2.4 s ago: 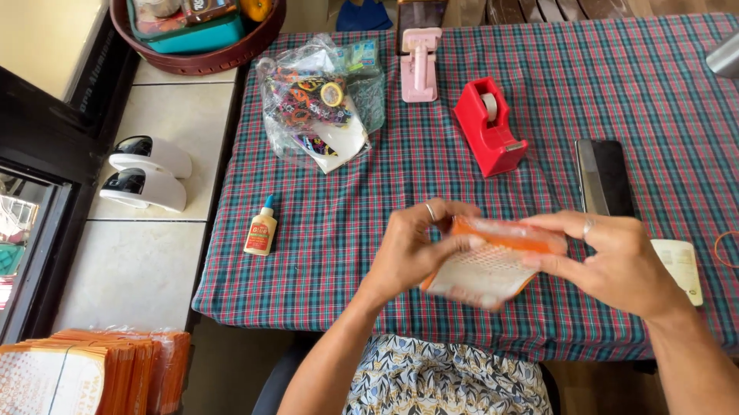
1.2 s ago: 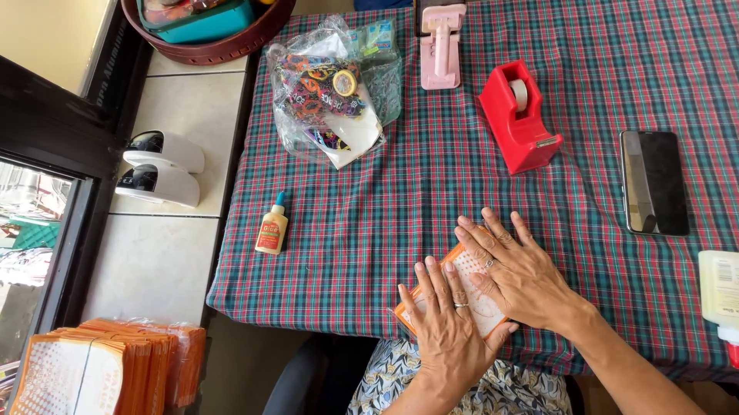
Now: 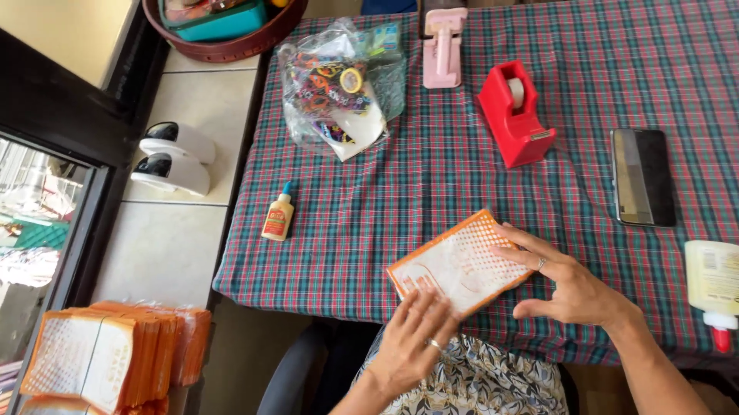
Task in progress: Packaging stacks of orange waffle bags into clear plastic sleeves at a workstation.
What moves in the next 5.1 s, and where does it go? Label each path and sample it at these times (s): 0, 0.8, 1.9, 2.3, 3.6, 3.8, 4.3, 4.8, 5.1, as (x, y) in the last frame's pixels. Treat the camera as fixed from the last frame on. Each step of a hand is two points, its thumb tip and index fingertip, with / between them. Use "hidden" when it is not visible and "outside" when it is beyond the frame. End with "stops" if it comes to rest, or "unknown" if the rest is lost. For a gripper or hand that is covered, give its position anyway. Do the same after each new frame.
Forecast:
plastic-wrapped stack of orange waffle bags: (462, 267) (473, 242) (472, 240) (477, 229) (576, 228) (589, 243) (589, 233) (587, 228) (592, 225)
left hand: (448, 333)/(457, 316) (419, 257)/(413, 220) (418, 256)/(410, 220) (413, 237)/(399, 207) (559, 248)/(555, 233) (567, 260)/(559, 251) (559, 244)/(555, 230) (561, 240)/(553, 228) (562, 238)/(557, 225)
right hand: (512, 314)/(493, 248) (530, 254)/(527, 211) (524, 256)/(528, 197) (526, 240)/(535, 199) (655, 143)/(652, 128) (576, 144)/(570, 140) (532, 129)/(533, 131) (554, 155)/(554, 154) (548, 166)/(542, 169)

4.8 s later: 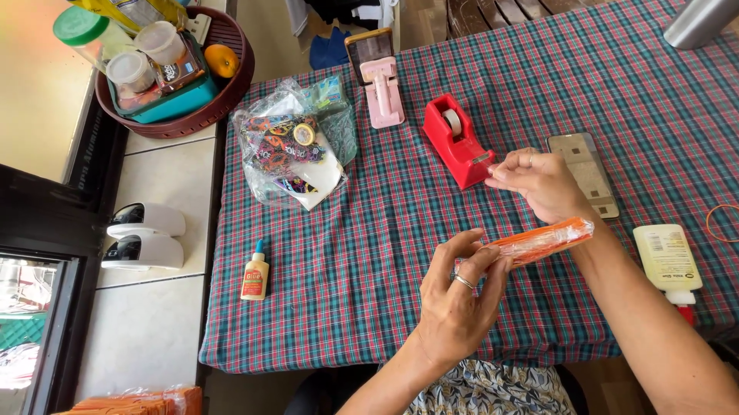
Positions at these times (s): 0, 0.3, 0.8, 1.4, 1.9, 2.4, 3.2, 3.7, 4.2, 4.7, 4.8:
plastic-wrapped stack of orange waffle bags: (525, 247) (529, 243) (525, 243) (494, 248) (496, 251) (528, 271) (527, 244) (494, 274) stops
left hand: (507, 261)/(496, 252) (508, 258)/(499, 249) (502, 253)/(494, 247) (478, 255)/(483, 234) (498, 263)/(483, 241) (517, 300)/(502, 263) (501, 253)/(490, 217) (453, 217)/(439, 189) (487, 250)/(471, 206) (491, 331)/(451, 310) (487, 332)/(455, 313)
right hand: (498, 174)/(498, 172) (495, 184)/(491, 187) (559, 157)/(563, 150) (548, 243)/(523, 245) (539, 233)/(532, 240) (523, 239)/(508, 240) (553, 277)/(529, 207) (520, 220)/(516, 197) (489, 264)/(490, 213) (502, 247)/(508, 205) (509, 245)/(515, 209)

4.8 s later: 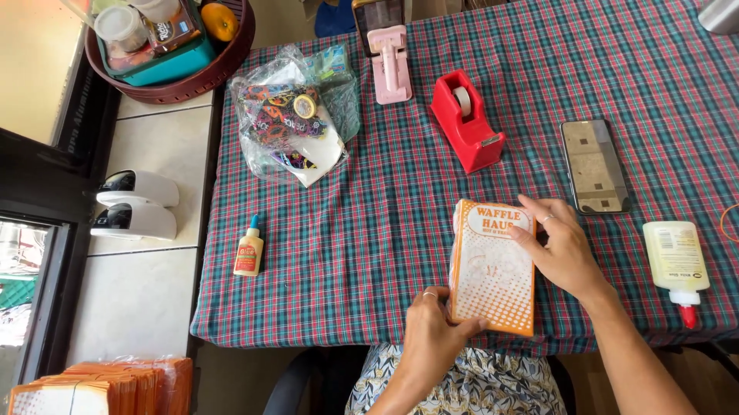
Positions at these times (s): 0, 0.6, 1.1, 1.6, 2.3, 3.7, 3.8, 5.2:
plastic-wrapped stack of orange waffle bags: (493, 267) (482, 254) (477, 244) (480, 245) (481, 243) (431, 257) (429, 258) (477, 257)
left hand: (486, 322)/(454, 300) (428, 272)/(416, 240) (407, 233)/(413, 228) (415, 234)/(415, 231) (413, 234)/(415, 227) (406, 227)/(411, 226) (405, 226)/(412, 225) (428, 275)/(402, 241)
right hand: (515, 234)/(523, 197) (528, 269)/(542, 218) (539, 239)/(527, 217) (594, 213)/(541, 195) (494, 124)/(491, 128) (447, 242)/(429, 249) (444, 240)/(423, 245) (422, 239)/(414, 238)

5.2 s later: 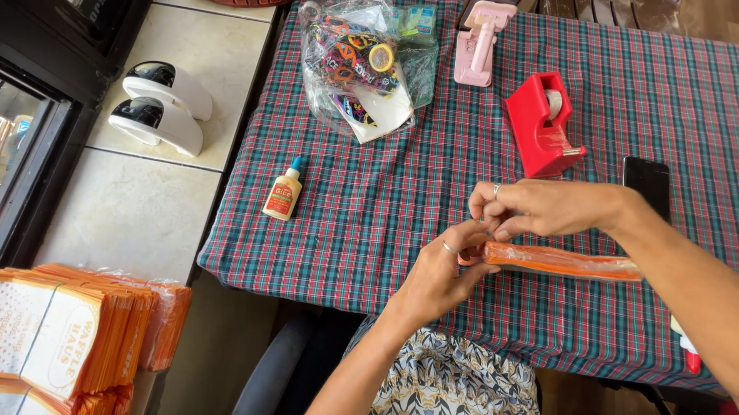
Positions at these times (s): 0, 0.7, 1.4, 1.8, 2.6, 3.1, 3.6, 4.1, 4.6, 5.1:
plastic-wrapped stack of orange waffle bags: (557, 262) (533, 255) (538, 255) (520, 267) (525, 275) (510, 268) (400, 120) (215, 35) (195, 47) (195, 47)
left hand: (495, 267)/(486, 226) (504, 255)/(504, 221) (534, 247)/(538, 222) (488, 213)/(499, 194) (500, 263)/(460, 221) (450, 260)/(435, 233) (223, 294)/(203, 272) (84, 388)/(26, 396) (43, 397)/(1, 405) (112, 387)/(67, 374)
right hand: (492, 230)/(483, 226) (575, 277)/(577, 241) (596, 275)/(605, 238) (581, 253)/(582, 212) (582, 270)/(596, 255) (552, 267)/(564, 250) (444, 100)/(437, 42) outside/(283, 12) (208, 209)/(208, 206) (73, 340)/(119, 297)

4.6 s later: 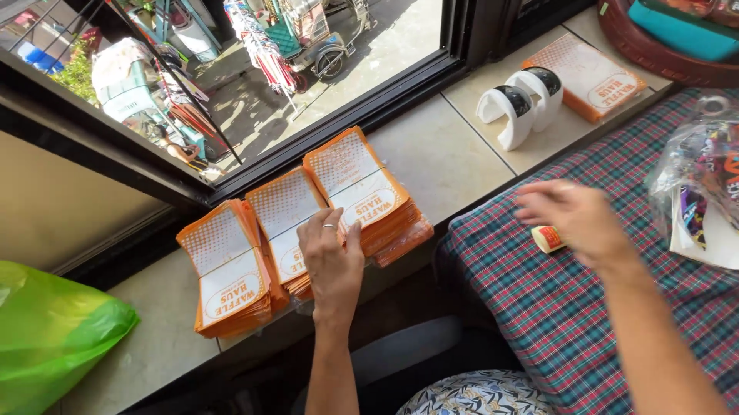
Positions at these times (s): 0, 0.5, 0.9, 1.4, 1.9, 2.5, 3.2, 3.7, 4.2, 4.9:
unwrapped stack of orange waffle bags: (356, 181) (356, 184) (353, 185) (411, 207) outside outside outside outside outside outside
green rubber band: (357, 182) (357, 182) (356, 186) (408, 204) outside outside hidden hidden hidden hidden
left hand: (357, 224)/(340, 210) (363, 249)/(360, 220) (363, 248)/(361, 220) (389, 244)/(346, 220) (644, 374)/(630, 366) outside outside outside outside outside
right hand: (527, 198)/(520, 194) (378, 205)/(404, 200) (382, 206)/(401, 191) (458, 215)/(469, 204) outside outside outside outside outside outside

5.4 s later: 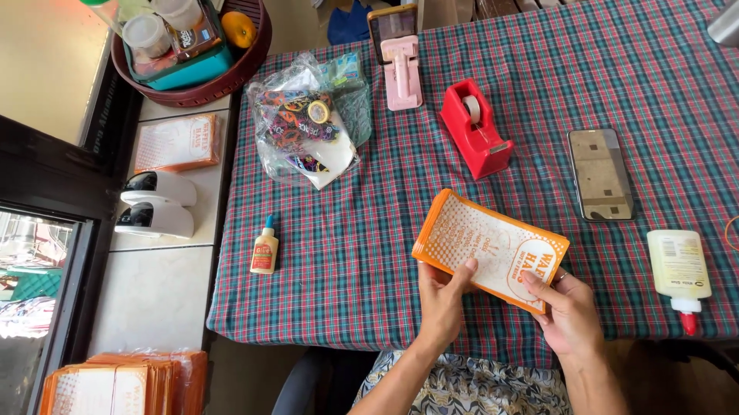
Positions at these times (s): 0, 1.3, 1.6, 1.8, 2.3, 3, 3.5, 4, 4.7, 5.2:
unwrapped stack of orange waffle bags: (491, 250) (414, 250) (407, 253) (424, 250) (421, 256) (412, 265) (419, 262) (429, 254) (460, 236) (465, 231)
green rubber band: hidden outside (704, 228) (660, 217) (557, 190) (406, 176) (330, 169) stops
orange rubber band: (732, 233) (732, 233) outside (698, 210) (561, 184) (414, 172) (339, 166) stops
left hand: (471, 263)/(448, 243) (395, 254)/(380, 249) (384, 260)/(372, 244) (399, 263)/(383, 246) (399, 262)/(385, 251) (397, 257)/(387, 261) (400, 260)/(385, 265) (413, 265)/(404, 224) (456, 231)/(425, 212) (456, 233)/(436, 210)
right hand: (526, 276)/(523, 266) outside (720, 226)/(725, 222) unknown

